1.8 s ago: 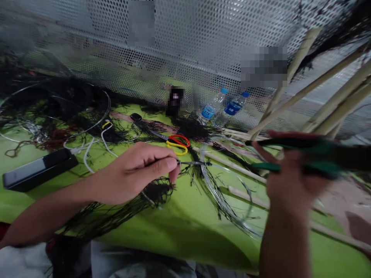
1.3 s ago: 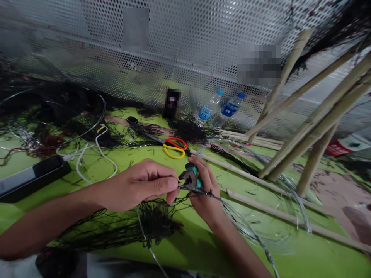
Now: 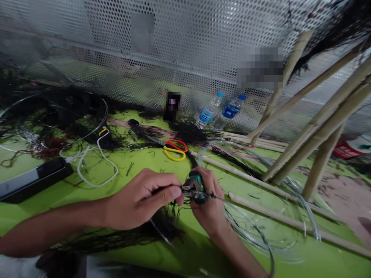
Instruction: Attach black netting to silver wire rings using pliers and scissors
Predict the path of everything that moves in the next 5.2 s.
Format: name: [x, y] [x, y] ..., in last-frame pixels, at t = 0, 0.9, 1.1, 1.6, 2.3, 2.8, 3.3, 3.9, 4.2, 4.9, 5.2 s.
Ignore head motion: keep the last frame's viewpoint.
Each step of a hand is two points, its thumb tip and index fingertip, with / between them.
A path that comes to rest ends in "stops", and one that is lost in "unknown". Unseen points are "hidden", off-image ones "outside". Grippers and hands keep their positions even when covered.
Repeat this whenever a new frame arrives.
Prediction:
green-handled pliers: [195, 188] [191, 189] [190, 184] [245, 159] [200, 197] [188, 192] [189, 193] [189, 193] [190, 193] [188, 196] [188, 197]
silver wire ring: [217, 228] [216, 221] [210, 220] [201, 177] [187, 161] [196, 178] [197, 183] [200, 189] [200, 193] [197, 181] [191, 175]
piece of black netting: [125, 238] [120, 241] [120, 239] [125, 219] [97, 230] [111, 192] [114, 193] [117, 193] [120, 192] [120, 176] [120, 178]
left hand: [183, 189]/[178, 206] [176, 188]/[175, 198] [181, 183]/[176, 200] [168, 161]/[167, 181] [170, 170]/[172, 175] [174, 186]/[178, 190] [174, 191]/[179, 197] [174, 194]/[181, 198] [173, 198]/[182, 196] [176, 192]/[175, 193] [178, 196]/[173, 196]
right hand: [196, 189]/[190, 171] [189, 192]/[185, 176] [191, 186]/[185, 168] [228, 155]/[228, 153] [186, 197]/[185, 185] [182, 192]/[178, 180] [183, 196]/[179, 179] [184, 194]/[180, 178] [184, 194]/[181, 179] [180, 195]/[177, 181] [180, 198]/[177, 181]

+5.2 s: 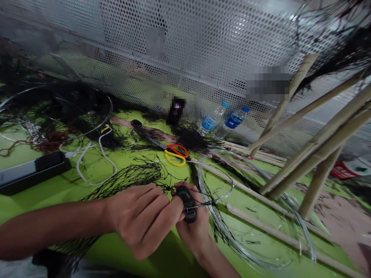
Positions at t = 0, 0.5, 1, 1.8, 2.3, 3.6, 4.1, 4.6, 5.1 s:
green-handled pliers: [187, 205] [189, 202] [186, 203] [189, 197] [189, 199] [189, 203] [185, 187] [183, 196] [174, 193]
silver wire ring: [194, 184] [189, 171] [184, 169] [192, 190] [194, 191] [169, 156] [165, 148] [177, 163] [175, 159]
piece of black netting: [122, 179] [120, 172] [117, 171] [116, 184] [118, 186] [119, 168] [109, 175] [87, 236] [107, 227]
left hand: [180, 204]/[174, 203] [178, 199]/[170, 196] [178, 202]/[172, 191] [181, 193]/[180, 189] [182, 196]/[182, 191] [176, 194]/[178, 180] [172, 175]/[175, 166] [162, 164]/[162, 159] [139, 129]/[149, 140]
right hand: [178, 205]/[176, 187] [180, 201]/[179, 190] [173, 199]/[174, 196] [177, 196]/[177, 185] [179, 199]/[178, 188] [174, 199]/[174, 196] [175, 188]/[175, 185] [179, 198]/[180, 197] [174, 200]/[172, 186]

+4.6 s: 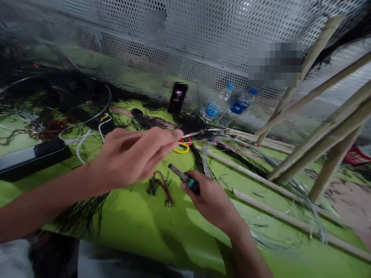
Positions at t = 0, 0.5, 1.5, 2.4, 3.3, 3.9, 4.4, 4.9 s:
green-handled pliers: [188, 181] [179, 179] [180, 183] [180, 183] [180, 183] [177, 182] [198, 173] [175, 186]
silver wire ring: [183, 137] [180, 134] [188, 142] [188, 169] [168, 167] [156, 162] [155, 162] [152, 162]
piece of black netting: [87, 210] [110, 205] [147, 176] [164, 251] [166, 233] [161, 223] [152, 224] [150, 226]
left hand: [166, 140]/[167, 135] [140, 100]/[151, 111] [143, 188]/[143, 163] [143, 240]/[122, 201] [160, 174]/[160, 175] [154, 165]/[161, 163] [154, 185]/[154, 186] [156, 188]/[151, 190]
right hand: [184, 183]/[185, 182] [179, 187]/[177, 173] [231, 164]/[230, 164] [235, 167]/[234, 170] [194, 163]/[182, 162] [180, 188]/[177, 174] [204, 182]/[201, 175] [177, 190]/[183, 188]

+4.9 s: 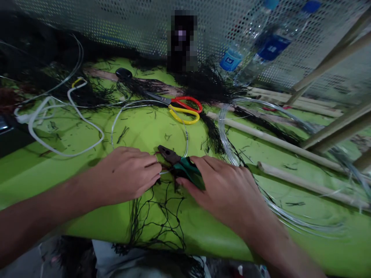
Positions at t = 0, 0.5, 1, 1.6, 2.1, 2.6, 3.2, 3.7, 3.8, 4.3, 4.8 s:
green-handled pliers: [184, 167] [190, 175] stops
silver wire ring: [150, 139] [139, 127] [99, 113] [143, 116] [158, 138] [155, 139] [157, 139] [156, 140] [155, 139] hidden hidden
piece of black netting: [155, 220] [153, 218] [129, 212] [135, 221] [140, 223] [140, 223] [140, 224] [144, 224] [144, 224] hidden hidden
short wire scrap: hidden hidden [208, 159] [236, 147] [227, 153] [219, 158] [230, 159] [296, 123] [283, 121] [268, 131] hidden
left hand: [158, 172]/[153, 174] [147, 171]/[148, 175] [121, 142]/[114, 153] [168, 124]/[168, 126] [169, 162]/[172, 162] [169, 162]/[172, 161] [168, 162]/[172, 162] [168, 163]/[172, 163] [167, 166]/[172, 166] unknown
right hand: [187, 172]/[194, 168] [221, 162]/[219, 163] [222, 166]/[215, 162] [238, 136]/[234, 130] [212, 156]/[205, 156] [217, 157]/[209, 148] [230, 153]/[229, 147] [296, 117]/[313, 114] [276, 124]/[287, 113] [275, 133]/[273, 129] [239, 143]/[230, 137]

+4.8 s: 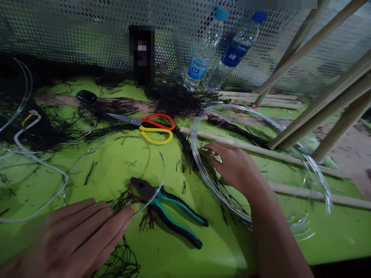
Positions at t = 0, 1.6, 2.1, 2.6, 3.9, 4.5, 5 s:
green-handled pliers: [163, 204] [156, 190] [156, 191] [156, 192] [155, 197] [155, 196] [164, 209]
right hand: [212, 154]/[204, 147] [165, 200]/[156, 196] unknown

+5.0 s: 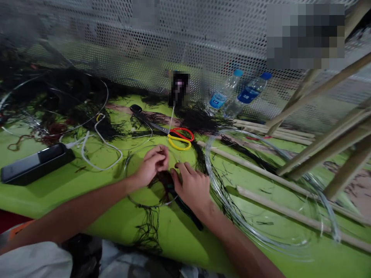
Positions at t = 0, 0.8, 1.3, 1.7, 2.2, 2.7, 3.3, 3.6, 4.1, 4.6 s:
green-handled pliers: [179, 197] [240, 217] [228, 155] [221, 167] [212, 174] [215, 176] [195, 181] stops
thin straight wire piece: [173, 116] [164, 123] [189, 132] [192, 160] [186, 163] [176, 185] [183, 165] [184, 161] [184, 167] [184, 167]
left hand: [170, 152]/[169, 153] [165, 143]/[165, 145] [175, 158]/[175, 160] [177, 169]/[178, 176] [178, 171]/[182, 179] [175, 158]/[190, 177] [181, 168]/[183, 178] [179, 167]/[181, 177] [183, 168]/[182, 178] [182, 167]/[182, 175]
right hand: [175, 170]/[178, 172] [268, 245]/[245, 217] [223, 190]/[205, 160] [213, 185]/[210, 173] [214, 189]/[211, 183] [216, 193]/[214, 190] [202, 198]/[199, 196] [196, 197]/[195, 194] [205, 200]/[207, 203] [206, 200]/[201, 200]

